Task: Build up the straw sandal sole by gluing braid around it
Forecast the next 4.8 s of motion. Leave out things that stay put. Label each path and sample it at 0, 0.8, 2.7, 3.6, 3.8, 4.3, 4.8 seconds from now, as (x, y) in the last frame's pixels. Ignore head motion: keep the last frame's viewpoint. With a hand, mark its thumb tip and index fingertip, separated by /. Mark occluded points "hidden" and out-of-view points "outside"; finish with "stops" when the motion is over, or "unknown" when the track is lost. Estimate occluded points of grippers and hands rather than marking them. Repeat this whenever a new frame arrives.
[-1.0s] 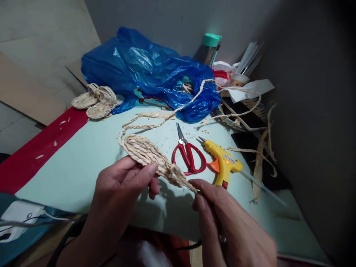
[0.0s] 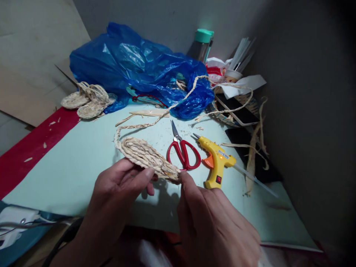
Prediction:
braided straw sandal sole: (149, 158) (145, 161) (135, 167) (137, 169) (138, 172) (141, 169) (134, 162)
length of straw braid: hidden hidden hidden (174, 228) (175, 241) outside (162, 240)
left hand: (157, 166)/(156, 175) (161, 174)/(151, 163) (154, 177)/(151, 163) (155, 179)/(152, 167) (157, 179)/(154, 165) (158, 180)/(150, 165) (153, 168)/(145, 163)
right hand: (187, 192)/(181, 174) (180, 194)/(172, 189) (162, 191)/(150, 189) (163, 219)/(150, 185) (155, 229)/(150, 185) (165, 221)/(149, 186) (237, 185)/(211, 190)

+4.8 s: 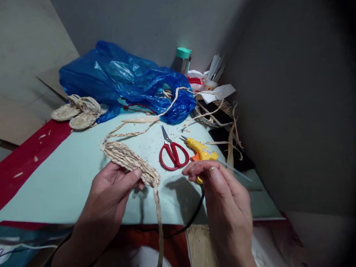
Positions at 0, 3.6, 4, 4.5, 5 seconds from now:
braided straw sandal sole: (131, 162) (92, 103) (89, 101) (88, 98) (110, 109)
red-handled scissors: (171, 149) (168, 144) (166, 147) (175, 160) (161, 150)
length of straw braid: (159, 222) (136, 168) (126, 151) (113, 147) (136, 155)
left hand: (147, 166)/(140, 163) (112, 113)/(101, 117) (110, 115)/(107, 115) (102, 100)/(91, 109) (125, 118)/(122, 107)
right hand: (211, 169)/(193, 175) (186, 160)/(179, 162) (172, 155)/(169, 151) (171, 176)/(177, 146) (161, 165)/(165, 142)

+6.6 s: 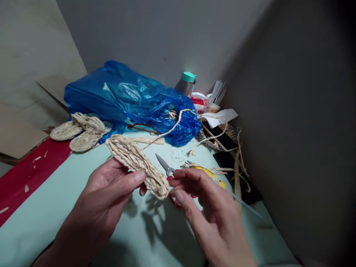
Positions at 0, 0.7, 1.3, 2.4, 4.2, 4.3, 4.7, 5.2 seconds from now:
braided straw sandal sole: (139, 165) (142, 168) (145, 167) (148, 171) hidden (149, 175) (147, 173) (143, 171)
left hand: (150, 166)/(148, 162) (162, 175)/(151, 168) (158, 173)/(151, 171) (157, 175)/(147, 188) unknown
right hand: (176, 193)/(172, 182) (171, 192)/(173, 192) (191, 205)/(191, 181) (206, 192)/(196, 194) (183, 183)/(174, 183) (201, 181)/(187, 178) (154, 199)/(163, 174) (155, 194)/(159, 177)

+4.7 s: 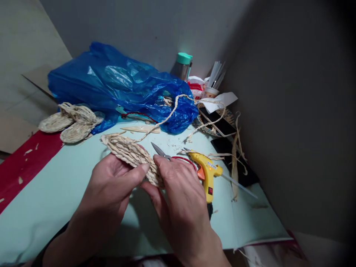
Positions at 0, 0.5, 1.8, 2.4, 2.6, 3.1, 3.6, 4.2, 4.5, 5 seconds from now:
braided straw sandal sole: (136, 158) (133, 157) (137, 159) (136, 161) (132, 170) (135, 174) (136, 176) (130, 200) (134, 190) (115, 199)
left hand: (157, 166)/(148, 155) (152, 163)/(143, 154) (158, 166)/(150, 156) (161, 167)/(144, 156) (155, 176)/(142, 167) (151, 176)/(146, 162) (149, 174)/(146, 161) (132, 190)/(144, 183) (121, 195)/(133, 177) (119, 222)/(124, 203)
right hand: (144, 183)/(154, 159) (145, 178)/(150, 162) (149, 183)/(153, 166) (161, 188)/(162, 179) (163, 191)/(157, 196) (152, 209)/(155, 169) (252, 218)/(249, 255) (141, 231)/(141, 225) (132, 214)/(135, 213) (119, 228)/(104, 231)

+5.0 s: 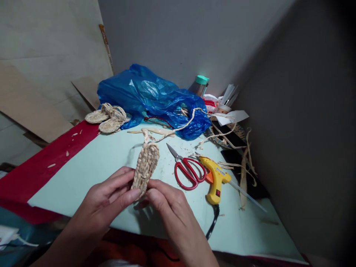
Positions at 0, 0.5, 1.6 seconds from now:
braided straw sandal sole: (145, 171) (151, 181) (160, 181)
left hand: (148, 186)/(150, 176) (157, 199)/(156, 184) (170, 194)/(156, 173)
right hand: (147, 191)/(133, 193) (154, 176)/(151, 180) (162, 175)/(160, 176)

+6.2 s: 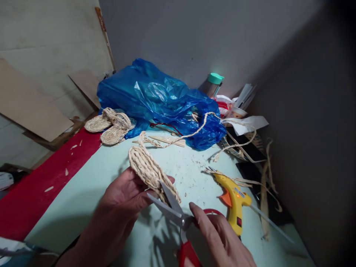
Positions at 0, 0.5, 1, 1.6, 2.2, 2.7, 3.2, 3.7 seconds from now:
braided straw sandal sole: (151, 174) (156, 176) (164, 183) (163, 191) (142, 189) (127, 175) (141, 180) (148, 195)
red-handled scissors: hidden hidden (203, 232) (198, 239) (202, 244) (205, 248) (186, 185) (172, 193)
left hand: (165, 184)/(156, 168) (174, 188)/(163, 174) (182, 194)/(169, 174) (173, 201)/(168, 178) (153, 199)/(147, 169) (127, 193)/(118, 172) (146, 197)/(140, 177) (149, 214)/(152, 188)

